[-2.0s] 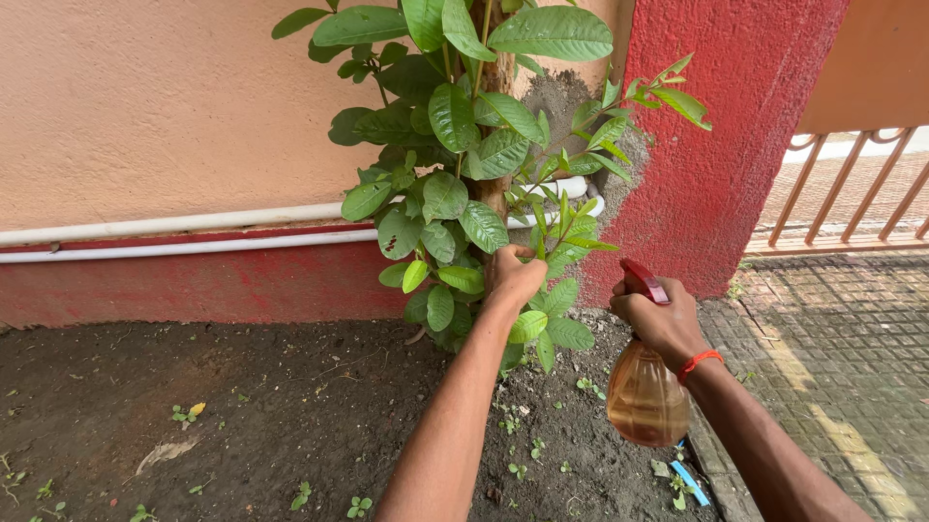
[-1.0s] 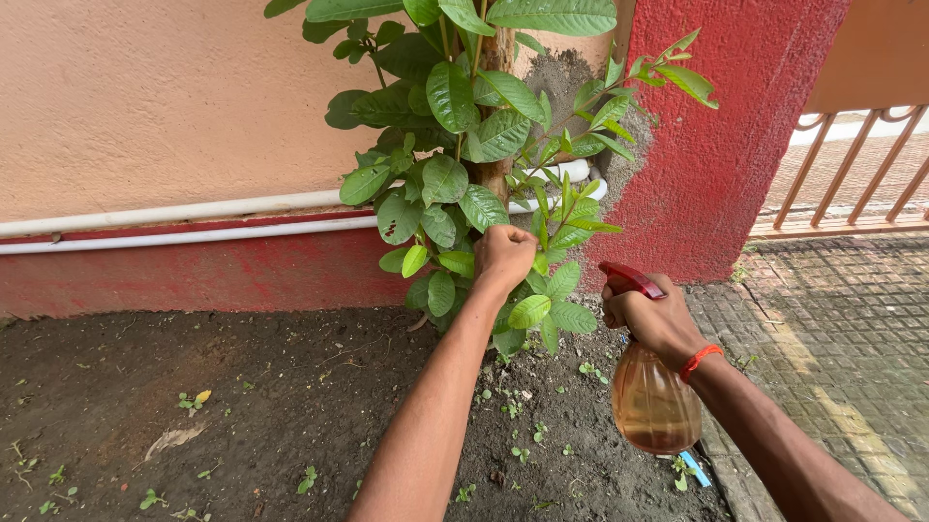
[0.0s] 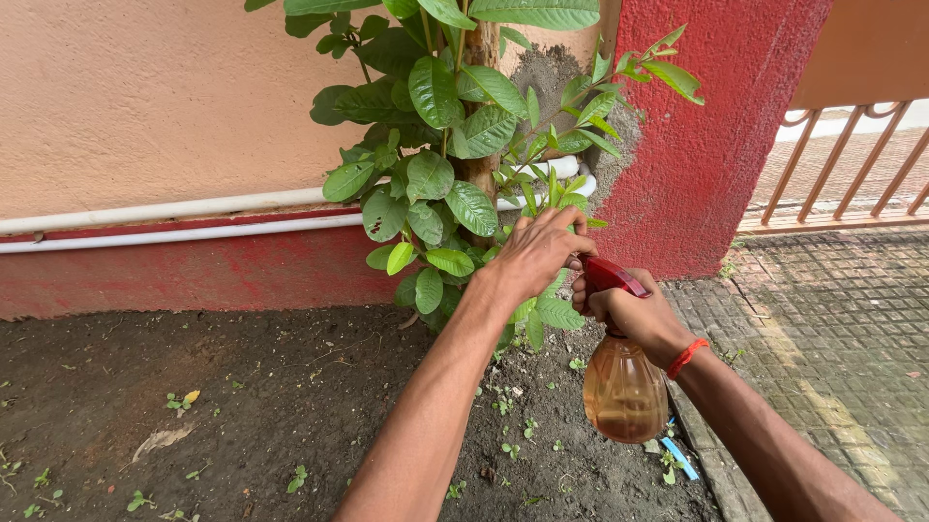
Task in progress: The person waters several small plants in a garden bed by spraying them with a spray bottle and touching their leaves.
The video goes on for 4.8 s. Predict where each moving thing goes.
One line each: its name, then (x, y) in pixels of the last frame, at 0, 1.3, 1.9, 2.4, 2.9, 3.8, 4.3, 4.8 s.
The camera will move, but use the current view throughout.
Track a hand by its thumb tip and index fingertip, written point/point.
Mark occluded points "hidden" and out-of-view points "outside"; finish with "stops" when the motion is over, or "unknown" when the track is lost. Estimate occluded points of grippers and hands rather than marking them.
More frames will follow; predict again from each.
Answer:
amber spray bottle with red nozzle: (623, 361) (646, 366) (643, 368) (629, 362) (641, 375) (649, 416) (640, 422) (633, 419)
left hand: (564, 263)/(590, 260) (518, 227)/(520, 213) (517, 222)/(518, 209) (499, 225)/(506, 213) (448, 258)/(458, 252) (473, 288)/(488, 296) (466, 307)/(484, 305) (465, 307)/(472, 303)
right hand: (598, 309)/(577, 289) (622, 296)/(618, 303) (621, 301)/(619, 310) (601, 307)/(587, 299) (603, 320)/(594, 317) (594, 346)/(592, 353) (594, 359)/(589, 362) (593, 359)/(590, 361)

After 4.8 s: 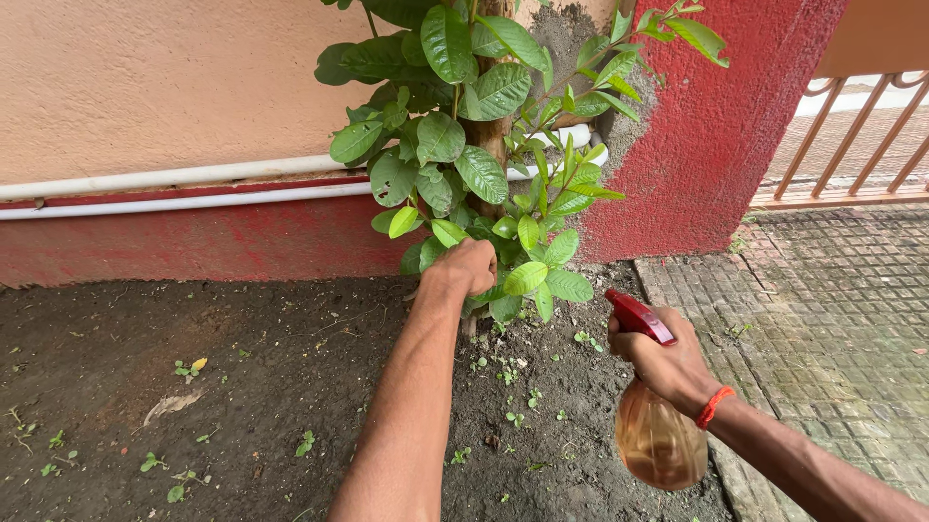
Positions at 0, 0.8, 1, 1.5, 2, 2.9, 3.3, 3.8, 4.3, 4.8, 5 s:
amber spray bottle with red nozzle: (658, 402) (672, 441) (657, 431) (658, 426) (678, 413) (688, 410) (703, 427) (652, 444) (634, 418) (645, 390) (642, 392)
left hand: (483, 283)/(490, 280) (486, 285)/(494, 278) (487, 287)/(490, 281) (486, 285)/(488, 282) (487, 289)/(485, 286) (486, 289)/(486, 287) (489, 294)/(487, 291) (484, 309)/(485, 310) (508, 304)/(507, 314) (512, 285)/(512, 286) (513, 281)/(516, 271)
right hand: (617, 339)/(613, 341) (610, 367)/(614, 381) (614, 369)/(615, 372) (617, 367)/(611, 365) (637, 342)/(632, 347) (640, 344)/(641, 343) (647, 350)/(650, 361) (600, 372)/(596, 377) (590, 361)/(587, 364) (608, 332)/(594, 325) (593, 324)/(596, 330)

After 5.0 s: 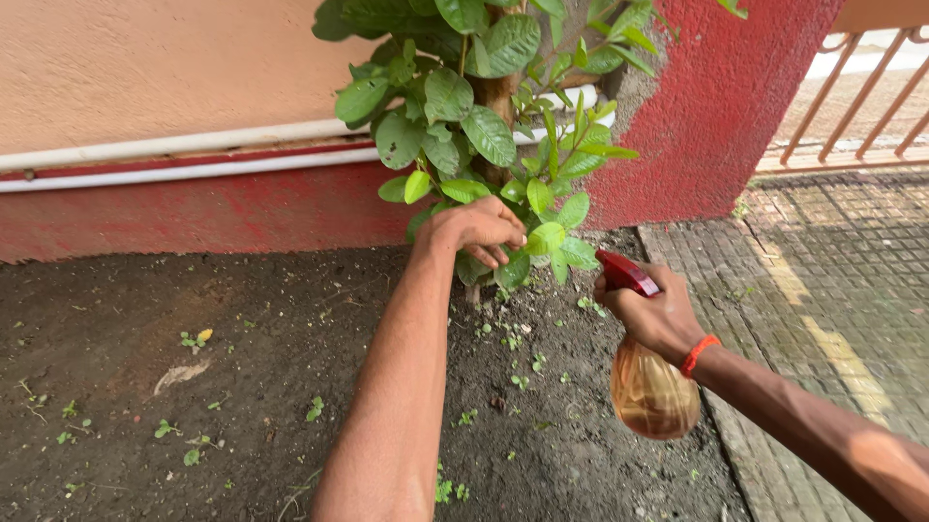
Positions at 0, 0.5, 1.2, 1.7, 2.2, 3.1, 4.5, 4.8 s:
amber spray bottle with red nozzle: (650, 357) (636, 348) (623, 350) (629, 350) (618, 342) (615, 359) (633, 372) (635, 370)
left hand: (520, 245)/(523, 236) (514, 254)/(532, 237) (516, 249)/(531, 231) (515, 248)/(531, 225) (548, 242)/(550, 227) (555, 240)/(550, 222) (531, 257)/(560, 227) (535, 261)/(560, 231)
right hand: (603, 288)/(605, 295) (591, 294)/(589, 290) (580, 295)/(577, 288) (587, 292)/(585, 289) (595, 290)/(601, 285) (586, 297)/(585, 297) (585, 312)/(588, 316) (590, 307)/(593, 315)

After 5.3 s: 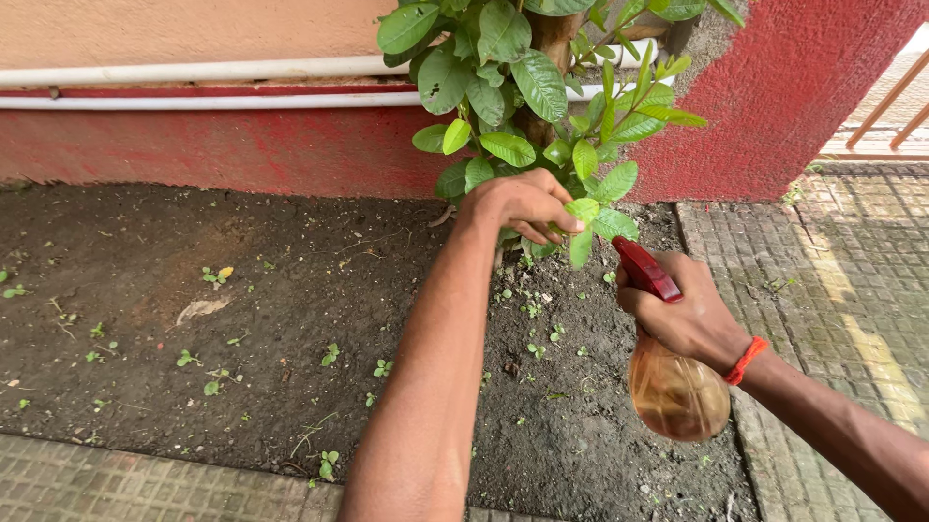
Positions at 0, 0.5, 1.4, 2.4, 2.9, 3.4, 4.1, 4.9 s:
amber spray bottle with red nozzle: (674, 354) (688, 343) (507, 360) (121, 264) outside outside outside outside
left hand: (578, 231)/(577, 225) (579, 254)/(569, 232) (369, 314)/(347, 308) (7, 353)/outside outside outside outside outside
right hand: (625, 294)/(629, 294) (639, 282)/(640, 287) (479, 320)/(459, 300) (23, 238)/(31, 216) outside outside outside outside

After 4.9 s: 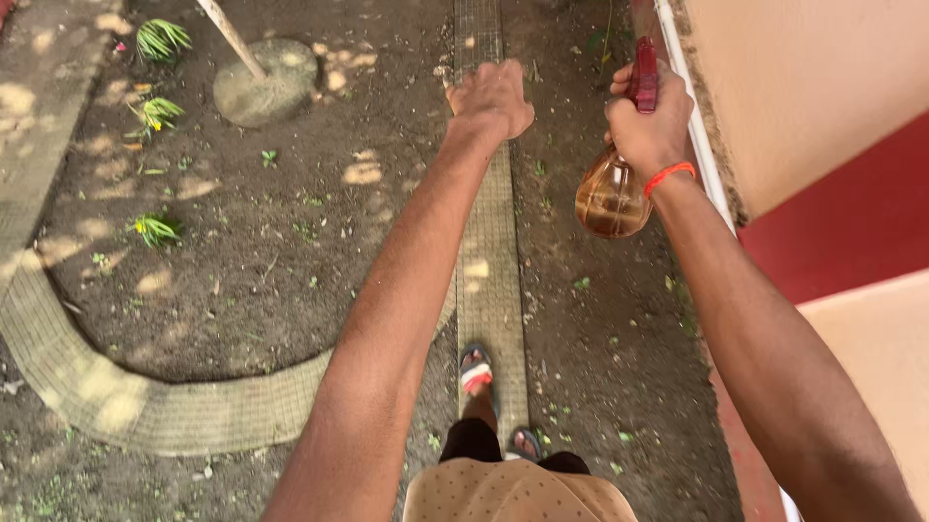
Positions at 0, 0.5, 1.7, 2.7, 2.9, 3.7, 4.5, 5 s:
amber spray bottle with red nozzle: (623, 161) (619, 179) (632, 286) (515, 269) (497, 241) (475, 140) (441, 162) (436, 167)
left hand: (520, 109)/(511, 83) (525, 123)/(511, 106) (564, 169)/(553, 135) (548, 173)/(558, 147) (550, 158)/(562, 134) (500, 98)/(511, 91) (491, 119)/(507, 118) (477, 127)/(496, 121)
right hand: (620, 101)/(620, 81) (620, 122)/(624, 96) (633, 225)/(644, 197) (536, 231)/(552, 213) (521, 208)/(539, 190) (486, 119)/(489, 124) (456, 148)/(457, 151) (456, 154)/(455, 161)

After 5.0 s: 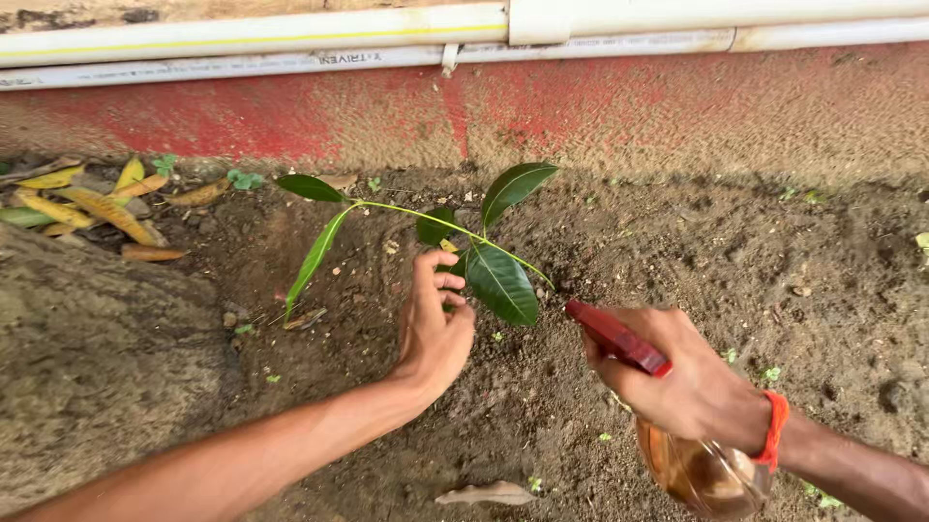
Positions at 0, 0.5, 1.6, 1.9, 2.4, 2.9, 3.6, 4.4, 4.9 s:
amber spray bottle with red nozzle: (678, 425) (679, 428) (694, 433) (668, 411) (649, 365) (657, 312) (664, 273) (664, 336) (676, 413)
left hand: (461, 313)/(453, 262) (475, 320)/(458, 258) (483, 340)/(490, 297) (488, 349)/(491, 298) (507, 369)/(529, 349) (523, 364)/(535, 353) (513, 358)/(530, 348) (458, 303)/(464, 266) (471, 300)/(490, 256)
right hand: (608, 367)/(609, 368) (608, 368)/(601, 366) (634, 388)/(623, 373) (626, 382)/(601, 355) (602, 331)/(575, 305) (619, 257)/(594, 236) (600, 218)/(591, 212) (589, 305)/(585, 290) (586, 351)/(556, 308)

